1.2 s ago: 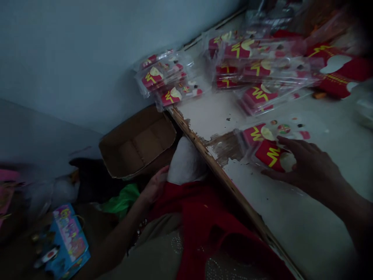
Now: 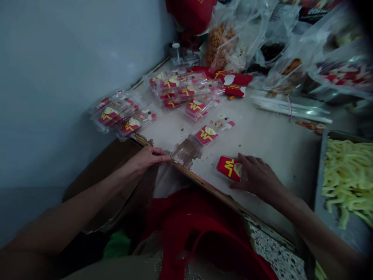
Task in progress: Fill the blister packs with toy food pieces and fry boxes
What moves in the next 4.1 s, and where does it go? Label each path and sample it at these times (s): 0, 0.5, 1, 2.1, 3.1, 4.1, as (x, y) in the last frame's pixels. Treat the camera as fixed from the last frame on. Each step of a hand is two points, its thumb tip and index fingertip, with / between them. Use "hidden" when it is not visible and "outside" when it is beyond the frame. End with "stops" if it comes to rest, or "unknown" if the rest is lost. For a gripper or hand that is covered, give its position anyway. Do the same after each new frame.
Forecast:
red fry box with yellow logo: (230, 168) (227, 144) (211, 152) (197, 162) (198, 154) (182, 143)
clear plastic pack: (163, 173) (177, 164) (173, 167) (176, 156) (192, 154) (196, 149)
left hand: (172, 159)/(171, 160) (191, 158)/(182, 157) (193, 164)/(189, 154) (201, 153)/(218, 139) (191, 153)/(193, 152) (228, 164)/(233, 169)
right hand: (232, 181)/(236, 156) (228, 158)/(238, 125) (214, 165)/(220, 133) (196, 170)/(203, 145) (197, 166)/(207, 144) (221, 157)/(221, 166)

